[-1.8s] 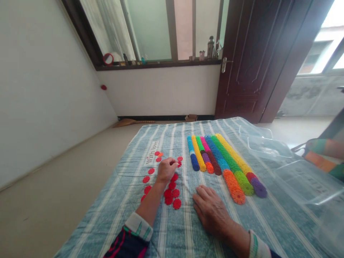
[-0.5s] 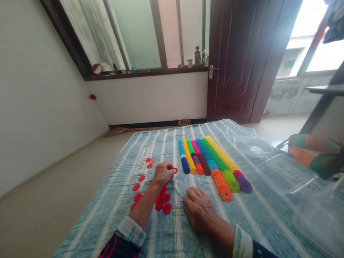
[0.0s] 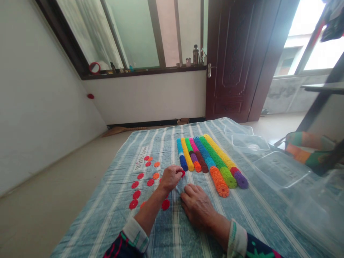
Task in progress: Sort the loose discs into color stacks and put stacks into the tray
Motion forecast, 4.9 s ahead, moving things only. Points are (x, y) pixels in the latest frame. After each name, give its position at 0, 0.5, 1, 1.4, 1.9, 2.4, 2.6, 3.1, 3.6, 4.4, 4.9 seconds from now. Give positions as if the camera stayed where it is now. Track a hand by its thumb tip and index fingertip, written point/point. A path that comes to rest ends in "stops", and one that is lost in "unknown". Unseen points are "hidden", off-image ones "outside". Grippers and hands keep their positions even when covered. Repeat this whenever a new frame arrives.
orange plastic disc: (156, 176) (156, 176) (156, 176) (156, 176) (156, 176) (157, 178) (160, 175) (199, 167) (198, 166) (199, 169) hidden
orange plastic disc: (157, 164) (157, 164) (157, 164) (157, 164) (157, 164) (157, 164) (157, 164) (157, 164) (157, 164) (159, 166) (198, 166)
left hand: (181, 174)/(185, 175) (183, 171)/(186, 172) (183, 168)/(187, 170) (174, 168)/(178, 167) (149, 177)/(152, 179) (156, 180)/(155, 181) (159, 175)/(160, 178) (196, 167)/(199, 171) (194, 164)/(197, 164) (158, 165)/(157, 167) (195, 168)/(197, 172)

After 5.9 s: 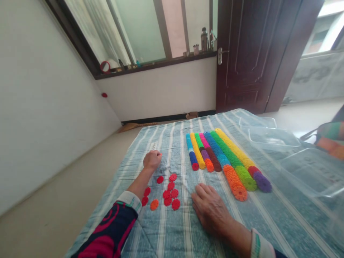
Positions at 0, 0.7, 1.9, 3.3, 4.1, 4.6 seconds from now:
orange plastic disc: (160, 154) (160, 154) (211, 164) (211, 171) (211, 171) hidden
orange plastic disc: (154, 205) (154, 205) (154, 205) (154, 205) (159, 197) (209, 167)
left hand: (159, 157)/(162, 159) (159, 158)/(162, 156) (207, 165)/(210, 164) (147, 209)/(146, 209) (162, 197)/(158, 199) (204, 167)/(207, 172)

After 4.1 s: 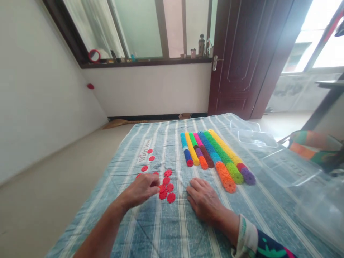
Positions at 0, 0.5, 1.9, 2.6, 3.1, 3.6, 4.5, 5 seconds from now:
orange plastic disc: (155, 191) (203, 163) (204, 161) (204, 160) (204, 160) (204, 160) (204, 164) (204, 164)
left hand: (158, 190)/(154, 192) (198, 163)/(201, 168) (204, 164)/(201, 158) (203, 163)/(200, 156) (204, 163)/(203, 154) (204, 163)/(204, 156) (177, 170)/(177, 165) (163, 170)/(165, 169)
right hand: (189, 195)/(189, 197) (188, 194)/(188, 194) (188, 195)/(186, 190) (188, 195)/(186, 190) (188, 195)/(186, 190) (188, 194)/(185, 189) (189, 194)/(189, 196) (192, 197)/(188, 197)

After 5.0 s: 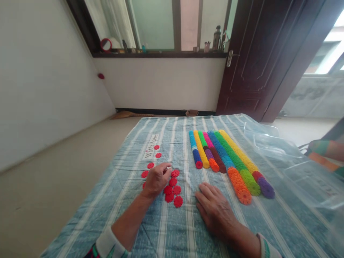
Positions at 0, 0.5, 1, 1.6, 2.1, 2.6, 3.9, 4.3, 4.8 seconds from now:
right hand: (200, 202)/(196, 202) (201, 202)/(195, 200) (202, 202)/(195, 200) (202, 201)/(195, 198) (201, 201)/(194, 198) (201, 200)/(196, 195) (197, 199)/(198, 199) stops

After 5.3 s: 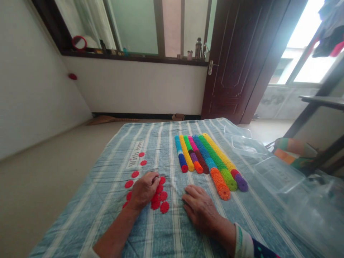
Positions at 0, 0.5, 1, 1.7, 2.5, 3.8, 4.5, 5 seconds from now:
red plastic disc: (162, 180) (162, 180) (162, 180) (158, 183) (159, 178) (185, 169) stops
left hand: (158, 178)/(160, 178) (157, 180)/(160, 179) (162, 183)/(160, 183) (159, 183)/(161, 187) (158, 177)/(159, 180) (183, 169)/(184, 174) (183, 171)/(182, 173) (168, 167)/(167, 171)

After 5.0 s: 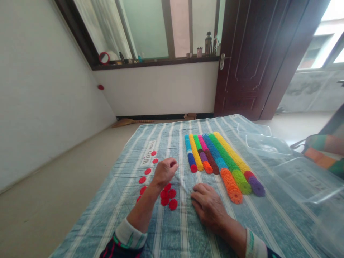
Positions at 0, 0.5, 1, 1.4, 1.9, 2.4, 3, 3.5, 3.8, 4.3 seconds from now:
red plastic disc: (168, 175) (169, 176) (154, 168) (158, 178) (158, 178) (191, 172) (194, 168) stops
red plastic disc: (159, 178) (159, 178) (159, 178) (159, 180) (160, 180) (191, 173) (194, 169) (194, 168) (194, 168) (195, 170)
left hand: (176, 165)/(177, 169) (169, 177)/(169, 179) (160, 173)/(158, 175) (160, 180)/(159, 180) (159, 180)/(158, 181) (189, 174)/(191, 177) (191, 170)/(194, 169) (194, 171)/(192, 166) (194, 171)/(191, 162) (188, 168)/(188, 163)

